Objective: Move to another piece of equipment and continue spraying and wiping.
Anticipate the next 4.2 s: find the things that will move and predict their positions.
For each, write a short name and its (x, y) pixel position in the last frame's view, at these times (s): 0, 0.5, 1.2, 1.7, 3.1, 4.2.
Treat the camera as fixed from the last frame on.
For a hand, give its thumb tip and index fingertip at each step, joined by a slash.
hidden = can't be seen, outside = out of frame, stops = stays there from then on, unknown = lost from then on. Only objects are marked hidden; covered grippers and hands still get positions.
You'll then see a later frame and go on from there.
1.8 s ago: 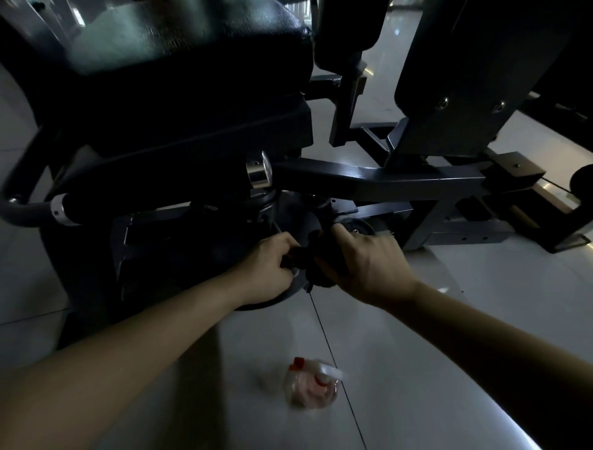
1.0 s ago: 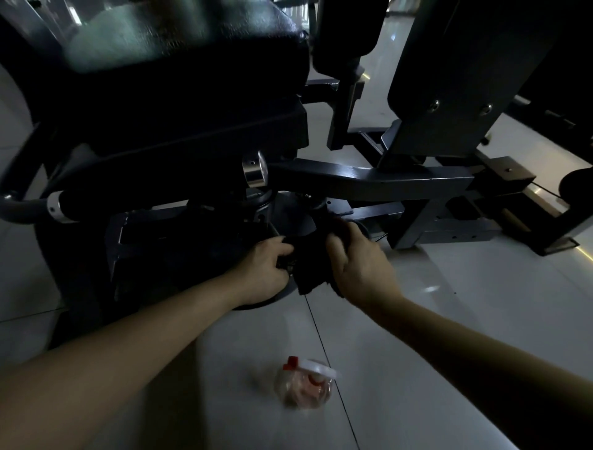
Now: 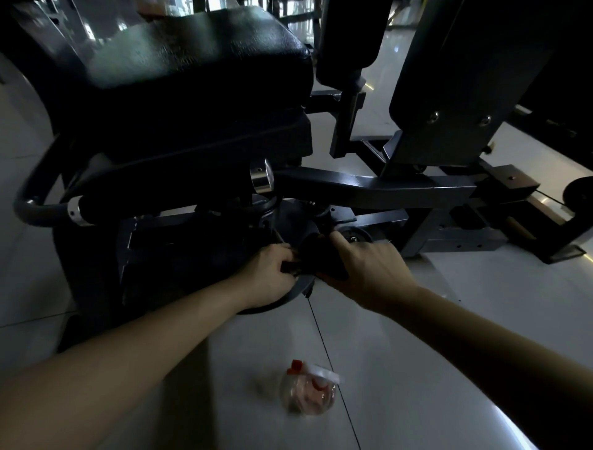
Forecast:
dark cleaning cloth: (318, 257) (322, 265) (335, 261) (317, 255) (323, 251) (340, 279)
left hand: (290, 276)/(301, 274) (293, 276)/(305, 278) (293, 275)/(316, 266) (297, 278)/(301, 277) (308, 241)/(324, 224) (350, 245)/(352, 254)
right hand: (317, 269)/(322, 230) (325, 244)/(334, 252) (344, 238)/(335, 253) (322, 239)/(327, 240) (326, 223)/(317, 241) (343, 265)/(334, 257)

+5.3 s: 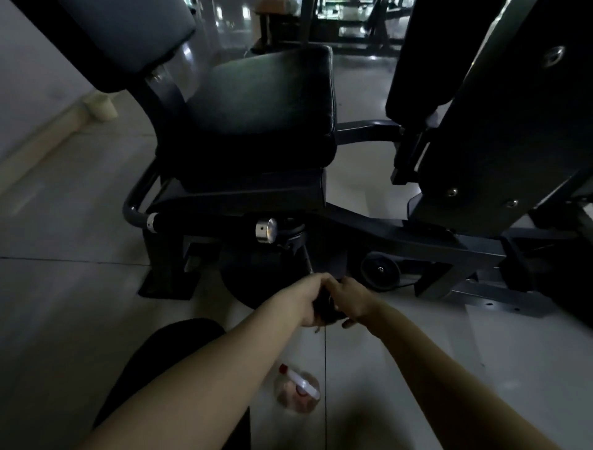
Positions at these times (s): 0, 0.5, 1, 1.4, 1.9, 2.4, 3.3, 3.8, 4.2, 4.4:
dark cleaning cloth: (326, 304) (317, 297) (307, 305) (311, 297) (307, 303) (319, 290) (319, 285) (313, 272) (316, 283) (309, 265)
left hand: (336, 280)/(345, 294) (318, 278)/(324, 291) (300, 268)/(300, 277) (307, 268)/(304, 275) (293, 267)/(291, 272) (297, 258)/(291, 257) (303, 243)/(291, 259) (298, 248)/(294, 256) stops
right hand: (325, 279)/(324, 298) (307, 282)/(307, 293) (312, 301)/(333, 294) (304, 282)/(313, 289) (302, 289)/(313, 293) (312, 280)/(319, 295) (304, 268)/(321, 261) (301, 257)/(316, 248) (303, 270)/(313, 273) (299, 253)/(303, 254)

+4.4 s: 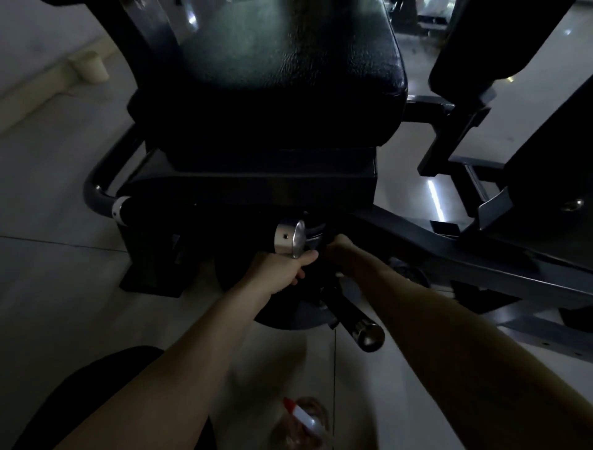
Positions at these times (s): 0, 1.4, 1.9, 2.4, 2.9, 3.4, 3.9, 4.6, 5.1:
dark cleaning cloth: (324, 271) (329, 280) (327, 297) (333, 301) (326, 289) (304, 320) (353, 311) (346, 309) (356, 315)
left hand: (316, 250)/(310, 260) (317, 252)/(309, 268) (317, 254)/(311, 271) (316, 250)/(313, 267) (321, 256)/(315, 261) (305, 285)/(297, 300) (331, 281)/(340, 306) (352, 288)/(355, 312) (350, 283)/(345, 307)
right hand: (313, 255)/(318, 257) (323, 265)/(321, 267) (305, 274)/(316, 280) (312, 285)/(313, 296) (323, 294)/(330, 293) (350, 285)/(346, 295) (352, 289)/(348, 293) (361, 303)/(358, 314) (375, 303)/(380, 312)

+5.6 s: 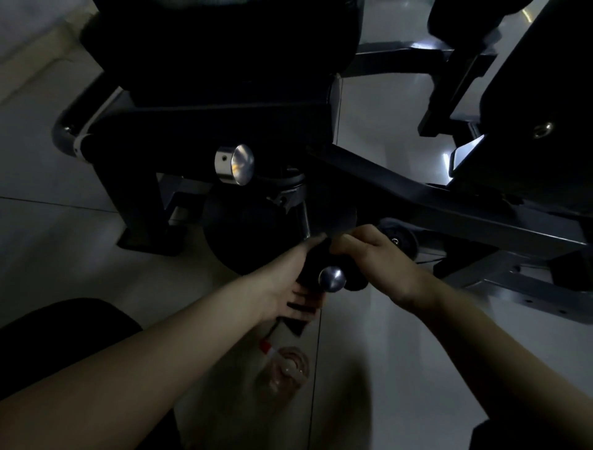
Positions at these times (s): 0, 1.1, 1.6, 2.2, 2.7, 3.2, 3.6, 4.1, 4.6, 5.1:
dark cleaning cloth: (324, 263) (362, 270) (339, 258) (326, 259) (324, 258) (339, 269) (344, 268) (328, 279) (325, 275) (274, 250)
left hand: (323, 239)/(331, 268) (356, 266)/(324, 270) (333, 226)/(321, 245) (328, 237)/(332, 253) (327, 234)/(339, 251) (321, 239)/(332, 257) (330, 241)/(343, 258) (326, 238)/(354, 281) (305, 258)/(301, 266) (266, 252)/(271, 247)
right hand: (330, 242)/(337, 265) (363, 254)/(382, 261) (339, 230)/(331, 242) (337, 252)/(339, 267) (333, 237)/(341, 255) (329, 235)/(335, 252) (337, 238)/(333, 247) (336, 251)/(324, 257) (323, 240)/(338, 245) (349, 311)/(353, 324)

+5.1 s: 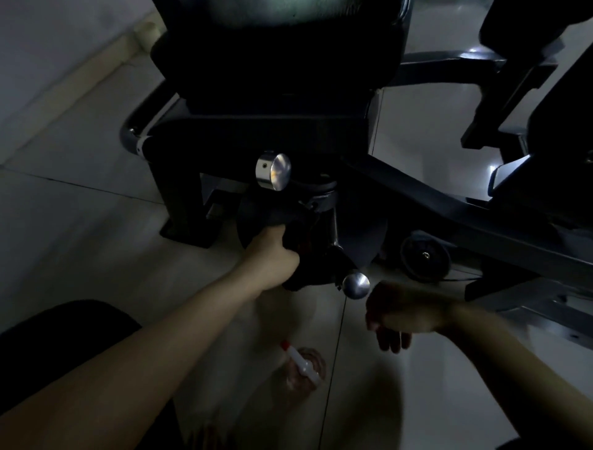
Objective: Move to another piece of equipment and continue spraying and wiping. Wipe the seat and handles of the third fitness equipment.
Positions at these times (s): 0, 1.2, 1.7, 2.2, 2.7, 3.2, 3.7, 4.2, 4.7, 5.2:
dark cleaning cloth: (301, 252) (294, 299) (109, 259) hidden hidden hidden hidden hidden outside outside
clear pink spray bottle with red and white nozzle: (304, 368) (309, 342) (177, 410) hidden hidden outside outside outside outside outside
left hand: (293, 254)/(298, 249) (284, 303)/(286, 305) (116, 307)/(131, 299) unknown
right hand: (370, 320)/(373, 333) (292, 313)/(298, 309) (111, 388)/(149, 299) unknown

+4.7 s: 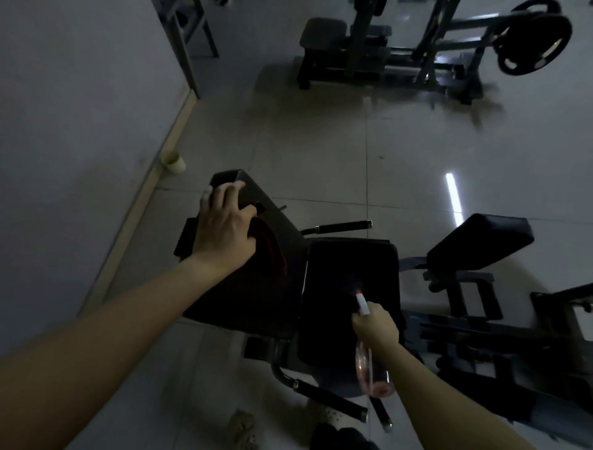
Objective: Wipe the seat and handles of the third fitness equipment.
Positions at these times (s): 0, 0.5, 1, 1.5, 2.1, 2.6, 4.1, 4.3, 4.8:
dark cleaning cloth: (263, 239) (273, 228) (270, 223) (271, 227) (362, 305) (389, 307) (377, 348) (367, 356) (332, 403)
clear pink spray bottle with red and white nozzle: (372, 357) (410, 334) (388, 294) (415, 309) (481, 300) (476, 297) (453, 324) (436, 318) outside
left hand: (247, 239)/(249, 220) (254, 230)/(256, 211) (255, 227)/(257, 208) (258, 225)/(258, 207) (353, 303)/(359, 294) (398, 298)/(382, 305) (383, 343)/(378, 341) (366, 357)/(366, 365) (344, 385)/(339, 381)
right hand: (358, 316)/(360, 322) (391, 294)/(398, 304) (359, 277)/(354, 268) (388, 289)/(384, 282) (451, 287)/(445, 276) (452, 294)/(442, 284) (439, 325)/(428, 318) (420, 314)/(410, 300) (417, 441)/(420, 436)

